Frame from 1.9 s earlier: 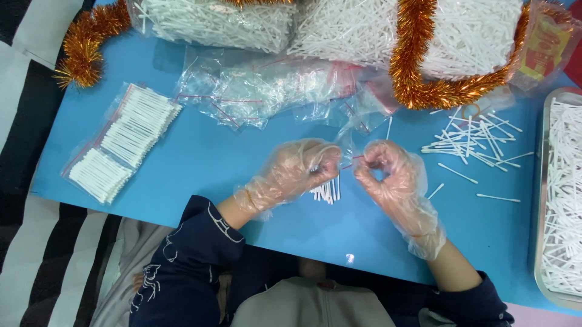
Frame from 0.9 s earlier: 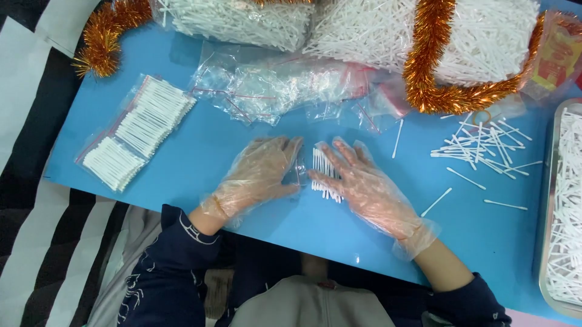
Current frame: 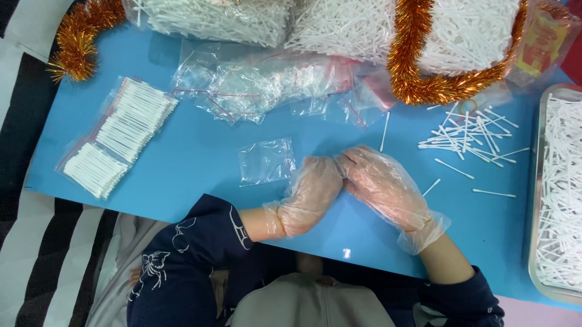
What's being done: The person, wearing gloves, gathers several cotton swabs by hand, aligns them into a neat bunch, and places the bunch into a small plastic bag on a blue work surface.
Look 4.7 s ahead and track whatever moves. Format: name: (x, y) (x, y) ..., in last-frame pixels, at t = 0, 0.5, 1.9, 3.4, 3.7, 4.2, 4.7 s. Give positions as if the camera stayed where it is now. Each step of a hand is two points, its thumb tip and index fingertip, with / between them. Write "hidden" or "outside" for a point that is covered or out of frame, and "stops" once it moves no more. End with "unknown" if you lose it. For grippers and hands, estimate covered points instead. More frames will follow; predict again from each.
small clear zip bag: (267, 161) (267, 161) (267, 161) (312, 163) (320, 168) (330, 166) (341, 178)
large bunch of white cotton swabs: (341, 173) (339, 175) (331, 173) (356, 150) (356, 151) (358, 171) (352, 174)
left hand: (339, 175)/(329, 172) (333, 169)/(330, 177) (343, 183)/(330, 173) (310, 189)/(311, 141) (323, 194)/(319, 156) (336, 176)/(344, 139) (351, 195)/(359, 172)
right hand: (344, 186)/(345, 173) (338, 180)/(351, 179) (349, 184)/(336, 167) (362, 164)/(374, 165) (364, 166)/(375, 169) (367, 185)/(367, 186) (360, 197)/(360, 192)

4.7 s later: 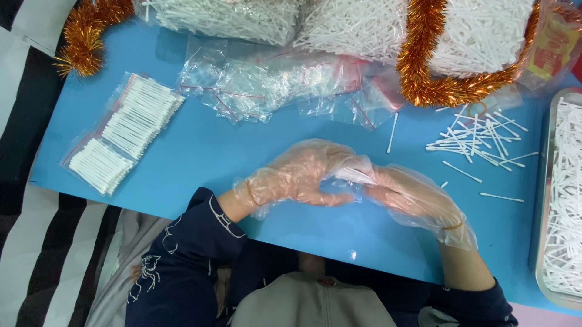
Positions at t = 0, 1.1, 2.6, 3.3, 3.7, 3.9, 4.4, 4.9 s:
small clear zip bag: (346, 180) (348, 164) (353, 156) (351, 164) (353, 167) (353, 170) (354, 158) (354, 155)
large bunch of white cotton swabs: (356, 175) (353, 164) (354, 157) (351, 168) (353, 171) (353, 175) (354, 160) (354, 157)
left hand: (356, 198)/(364, 174) (336, 139)/(346, 146) (367, 166)/(359, 162) (362, 161)/(347, 179) (361, 163)/(345, 181) (368, 166)/(356, 181) (373, 177)/(362, 174) (369, 182)/(360, 173)
right hand: (364, 199)/(364, 194) (356, 172)/(365, 136) (373, 157)/(371, 146) (369, 162)/(365, 150) (367, 160)/(358, 144) (366, 161)/(359, 156) (363, 165)/(370, 134) (369, 161)/(384, 119)

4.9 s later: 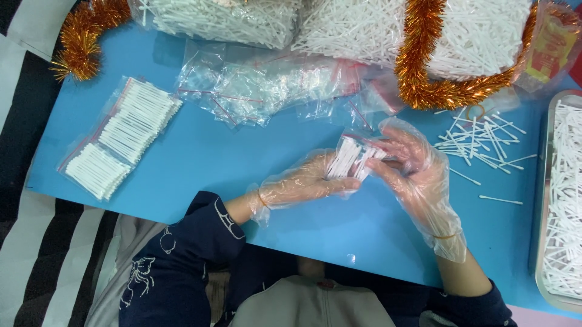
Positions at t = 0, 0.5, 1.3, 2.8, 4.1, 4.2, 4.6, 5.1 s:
small clear zip bag: (353, 159) (356, 160) (354, 161) (349, 177) (345, 180) (345, 176) (346, 164) (345, 160)
large bunch of white cotton swabs: (353, 161) (356, 162) (354, 163) (349, 181) (344, 184) (344, 180) (346, 168) (345, 163)
left hand: (368, 186)/(359, 177) (364, 190)/(353, 182) (368, 185)/(359, 180) (358, 160)/(357, 155) (357, 153)/(350, 161) (351, 148)/(342, 159) (374, 175)/(365, 157) (372, 168)/(356, 168)
right hand: (368, 165)/(383, 123) (371, 163)/(388, 122) (363, 165)/(377, 125) (356, 160)/(360, 160) (364, 161)/(362, 164) (360, 162)/(358, 159) (356, 166)/(356, 166) (345, 177)/(349, 174)

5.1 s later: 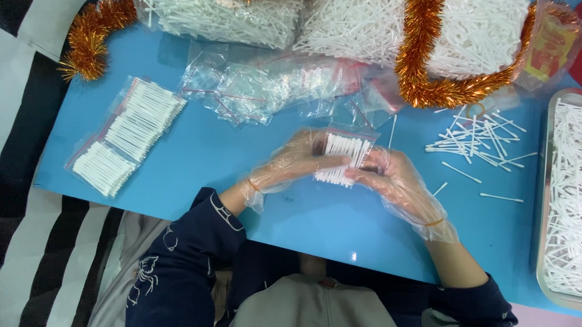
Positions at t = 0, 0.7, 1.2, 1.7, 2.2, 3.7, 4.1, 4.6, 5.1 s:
small clear zip bag: (343, 157) (342, 164) (297, 174) (141, 144) (119, 147) (152, 137) stops
large bunch of white cotton swabs: (343, 160) (342, 168) (297, 178) (142, 148) (120, 150) (155, 138) stops
small bunch of white cotton swabs: (458, 143) (458, 143) (458, 143) (458, 143) (458, 143) (458, 143) (458, 143) (535, 130) (539, 127)
left hand: (368, 163)/(353, 164) (337, 156)/(316, 171) (292, 186)/(282, 191) (123, 164)/(105, 151) (103, 161)/(81, 148) (310, 184)/(306, 150) (418, 155)/(415, 123) (458, 126)/(435, 136) (451, 144)/(455, 127)
right hand: (343, 174)/(347, 171) (340, 169)/(343, 178) (294, 185)/(296, 183) (136, 154)/(148, 131) (124, 142)/(121, 138) (310, 193)/(305, 172) (445, 164)/(466, 131) (461, 149)/(463, 132) (469, 145)/(470, 141)

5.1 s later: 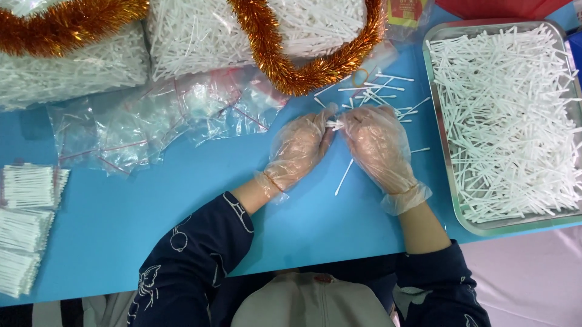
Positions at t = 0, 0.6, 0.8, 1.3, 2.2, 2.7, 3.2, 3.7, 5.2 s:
small bunch of white cotton swabs: (340, 124) (348, 127) (346, 128) (327, 126) (334, 133) (331, 135) (333, 133) (362, 117) (287, 163)
left hand: (330, 132)/(329, 114) (354, 148)/(348, 115) (347, 142)/(343, 136) (324, 139)/(333, 136) (331, 146)/(338, 143) (329, 145)/(335, 145) (330, 143)/(327, 150) (342, 145)/(323, 98) (289, 165)/(298, 185)
right hand: (346, 128)/(348, 122) (345, 127)/(331, 128) (342, 129)/(328, 130) (331, 134)/(331, 128) (334, 133)/(334, 122) (329, 131)/(332, 114) (334, 126)/(337, 112) (364, 110)/(364, 98) (324, 172)/(316, 152)

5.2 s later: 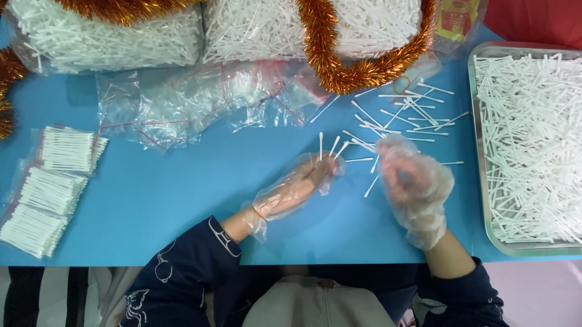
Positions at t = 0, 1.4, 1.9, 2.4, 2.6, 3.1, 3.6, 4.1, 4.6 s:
small bunch of white cotton swabs: (329, 154) (336, 158) (320, 162) (309, 168) (304, 171) (289, 172) (295, 193) stops
small bunch of white cotton swabs: (382, 136) (382, 136) (382, 136) (382, 136) (382, 136) (382, 136) (382, 136) (372, 136) (368, 128)
left hand: (332, 157)/(338, 177) (335, 164)/(340, 173) (327, 185)/(335, 187) (326, 181)/(336, 177) (317, 189)/(321, 171) (275, 170)/(298, 162) (330, 146)/(341, 122) (340, 132)/(345, 144) (329, 125)/(333, 141)
right hand: (365, 167)/(361, 146) (330, 165)/(340, 150) (327, 174)/(314, 162) (327, 188)/(315, 173) (311, 193)/(294, 189) (292, 212)/(276, 197) (370, 136)/(378, 106) (374, 147)/(376, 140) (383, 136)/(381, 128)

